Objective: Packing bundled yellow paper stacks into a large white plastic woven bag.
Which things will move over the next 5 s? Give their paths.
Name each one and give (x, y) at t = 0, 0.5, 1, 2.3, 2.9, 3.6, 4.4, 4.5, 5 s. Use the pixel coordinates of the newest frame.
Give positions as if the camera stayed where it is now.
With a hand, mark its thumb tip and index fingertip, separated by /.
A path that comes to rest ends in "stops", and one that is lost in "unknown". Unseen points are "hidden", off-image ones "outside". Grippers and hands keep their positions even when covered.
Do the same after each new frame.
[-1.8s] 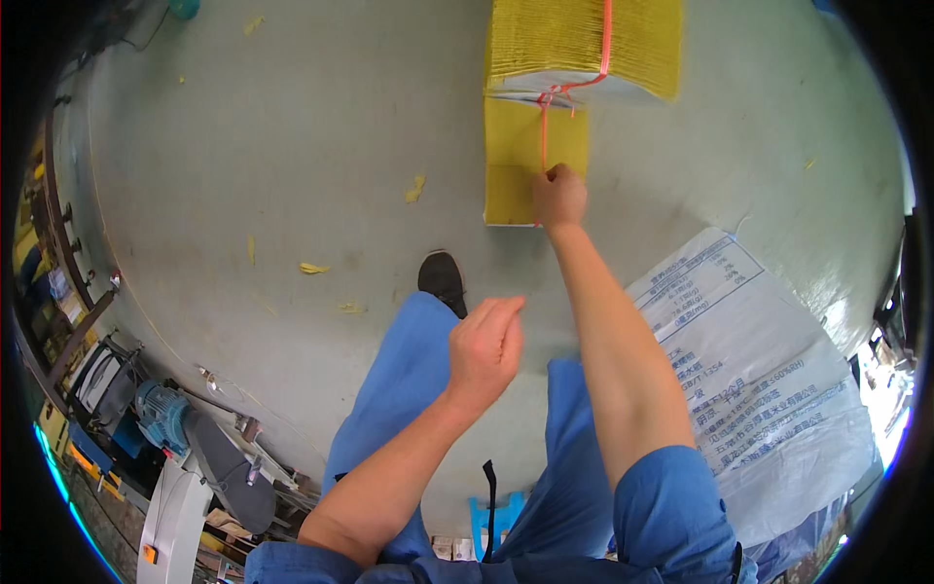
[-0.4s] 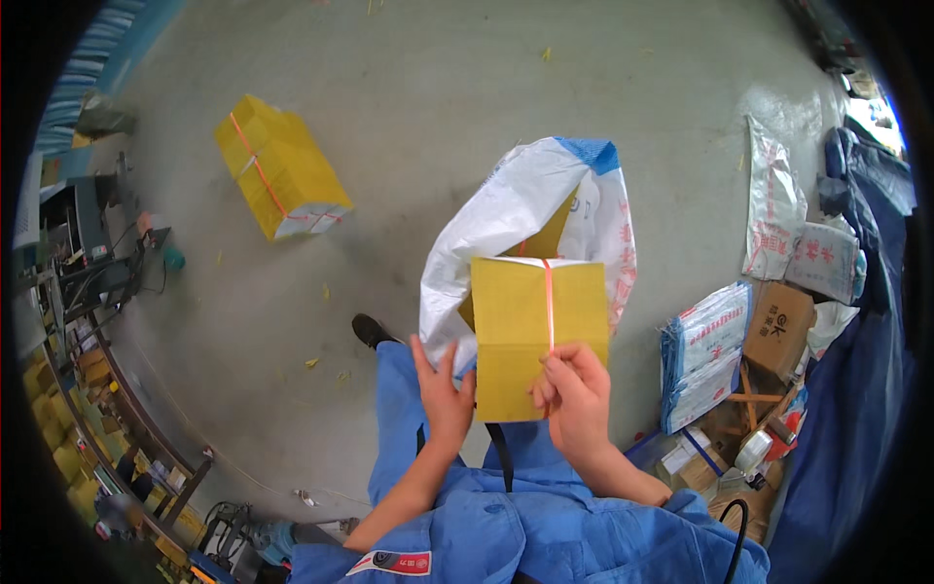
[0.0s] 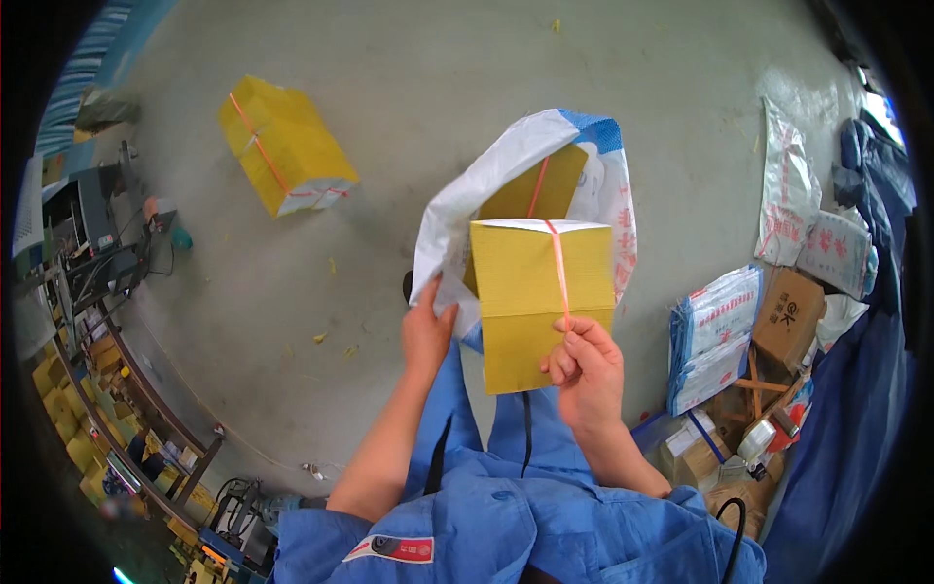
large white woven plastic bag: (522, 219) (534, 246) (530, 257) (535, 255) (538, 256) (526, 253) (521, 232) stops
yellow paper bundle with red strap: (543, 304) (515, 207) (516, 280) (509, 309) (508, 312) (510, 312) (494, 302) (494, 302) hidden
left hand: (448, 306)/(433, 270) (454, 359)/(427, 319) (465, 381)/(473, 399) (471, 384)/(480, 396) (473, 388)/(481, 401) (477, 373)/(484, 384) (525, 316)/(512, 292) (519, 327)/(505, 302) (271, 217)/(265, 205)
right hand: (570, 334)/(559, 327) (550, 220)/(539, 212) (538, 298)/(534, 291) (477, 251)/(488, 228) (470, 251)/(490, 228) (481, 269)/(486, 234) (509, 280)/(500, 244) (508, 278)/(494, 241) (281, 190)/(279, 186)

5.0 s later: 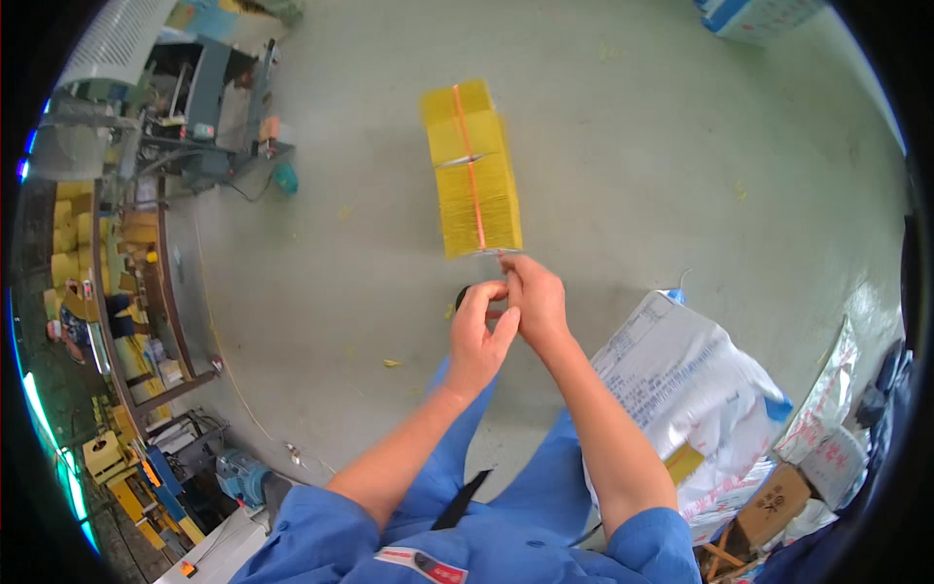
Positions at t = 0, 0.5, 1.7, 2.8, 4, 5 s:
yellow paper bundle with red strap: (479, 207) (499, 215) (654, 498) (640, 481) (664, 479) (757, 425)
left hand: (514, 312)/(506, 288) (425, 298)/(421, 283) (657, 489)/(661, 464) (649, 494)/(639, 471) (711, 429)/(707, 392) (650, 488)/(669, 471)
right hand: (514, 269)/(508, 259) (499, 219)/(504, 221) (665, 569)/(658, 576) (684, 479)/(674, 461) (676, 511)/(675, 510) (790, 451)/(792, 437)

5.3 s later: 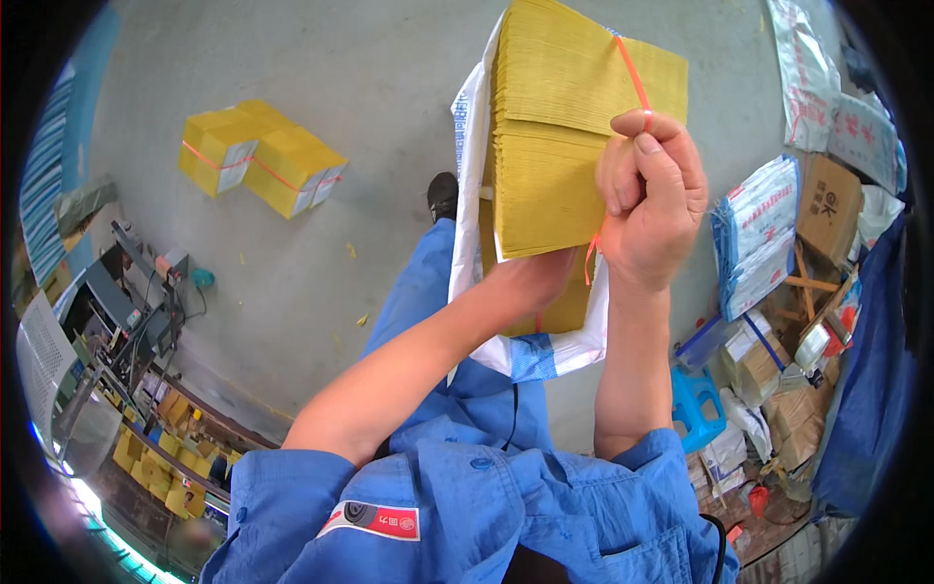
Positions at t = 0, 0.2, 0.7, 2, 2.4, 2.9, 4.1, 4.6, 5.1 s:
large white woven plastic bag: (525, 234) (525, 234) (525, 234) (548, 201) (559, 180) (538, 192) (558, 211) (562, 200) (544, 207)
yellow paper bundle with red strap: (584, 131) (582, 122) (573, 115) (545, 167) (563, 192) (545, 177) (581, 201) (581, 207) hidden
left hand: (579, 240)/(584, 219) (590, 235)/(586, 218) (550, 253)/(555, 235) (554, 78)/(538, 96) (577, 115)/(555, 122) (553, 99)/(534, 110) (608, 127)/(587, 117) (599, 131)/(590, 110) unknown
right hand: (644, 142)/(619, 123) (637, 131)/(612, 114) (618, 121)/(599, 109) (559, 68)/(551, 63) (596, 56)/(596, 56) (569, 89)/(554, 84) (565, 98)/(563, 92) (603, 114)/(587, 90) (513, 89)/(472, 81)

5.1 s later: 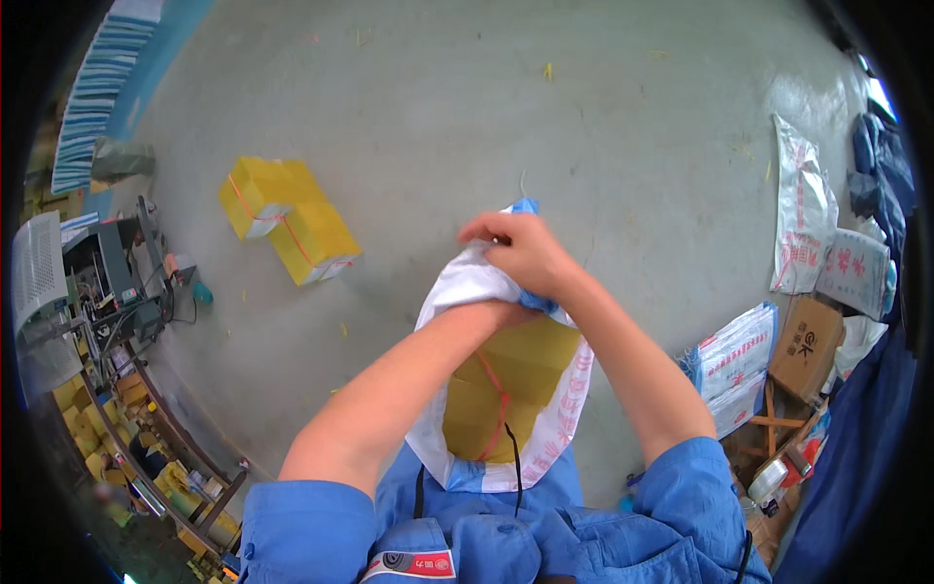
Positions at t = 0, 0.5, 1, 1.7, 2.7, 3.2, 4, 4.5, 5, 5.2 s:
large white woven plastic bag: (504, 358) (528, 342) (547, 328) (515, 345) (493, 388) (503, 348) (493, 389) (493, 389) (512, 356) (507, 361)
right hand: (508, 259)/(480, 243) (558, 354)/(562, 346) (560, 329)/(569, 329) (545, 362)/(572, 319) (539, 383)/(544, 366) (485, 463)/(482, 461) (625, 416)/(616, 386) (587, 334)/(561, 323) (569, 345)/(554, 329) (595, 365)/(576, 348)

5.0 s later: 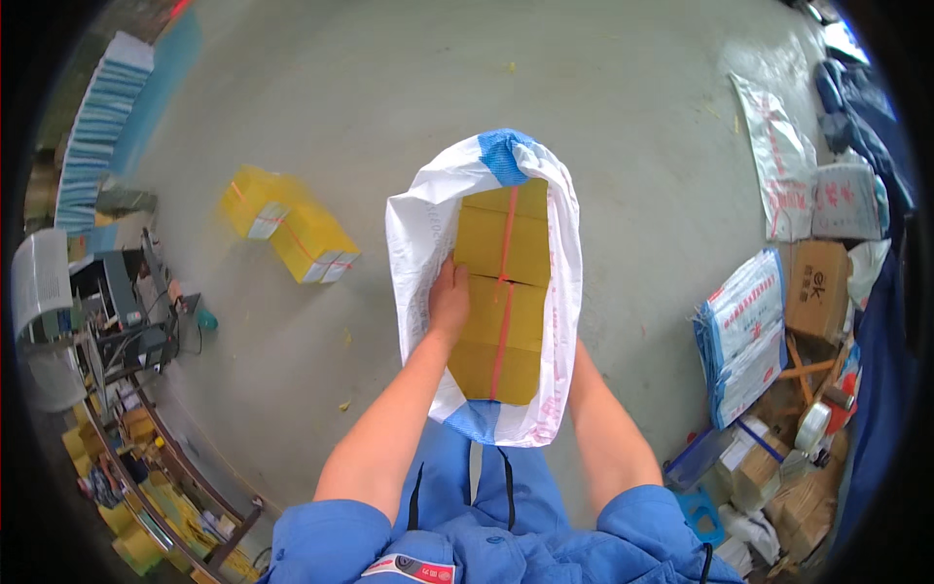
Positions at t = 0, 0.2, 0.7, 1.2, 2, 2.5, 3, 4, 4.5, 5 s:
large white woven plastic bag: (489, 289) (484, 290) (499, 268) stops
yellow paper bundle with red strap: (254, 203) (254, 203) (254, 203) (242, 206) (226, 302) (343, 374) (478, 322) (502, 324) (498, 327) (490, 313)
left hand: (452, 264)/(443, 247) (456, 275)/(441, 254) (304, 312)/(312, 297) (246, 272)/(248, 266) (248, 331)/(268, 325) (324, 320)/(361, 320) (428, 342)/(422, 304) (465, 313)/(448, 285) (457, 322)/(452, 297) (451, 307)/(444, 278)
right hand: (548, 276)/(531, 270) (577, 278)/(554, 272) (292, 309)/(278, 303) (251, 213)/(258, 209) (198, 309)/(200, 329) (409, 385)/(401, 410) (544, 347)/(533, 333) (568, 319)/(563, 308) (562, 313)/(545, 305) (562, 305)/(548, 294)

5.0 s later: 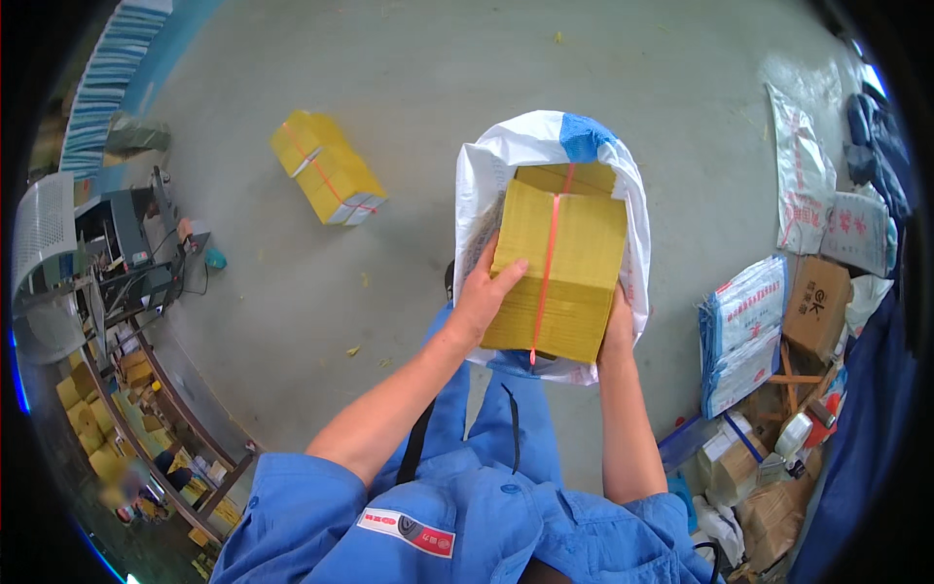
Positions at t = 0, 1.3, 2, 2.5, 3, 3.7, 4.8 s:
large white woven plastic bag: (552, 241) (551, 248) (589, 240) (612, 245) (612, 245) (612, 245) (531, 200)
yellow paper bundle with red strap: (555, 272) (577, 182) (562, 192) stops
yellow paper bundle with red strap: (341, 188) (341, 188) (341, 188) (341, 188) (338, 189) (272, 237) (607, 379)
left hand: (524, 260)/(512, 233) (542, 92)/(546, 94) (524, 345)/(527, 336) (322, 240)/(313, 219) (324, 211)/(325, 207) (269, 285)/(266, 263) (521, 361)/(536, 349)
right hand: (613, 274)/(598, 263) (565, 252)/(551, 215) (537, 362)/(536, 359) (329, 220)/(329, 219) (351, 191)/(356, 188) (285, 289)/(281, 286) (650, 410)/(645, 400)

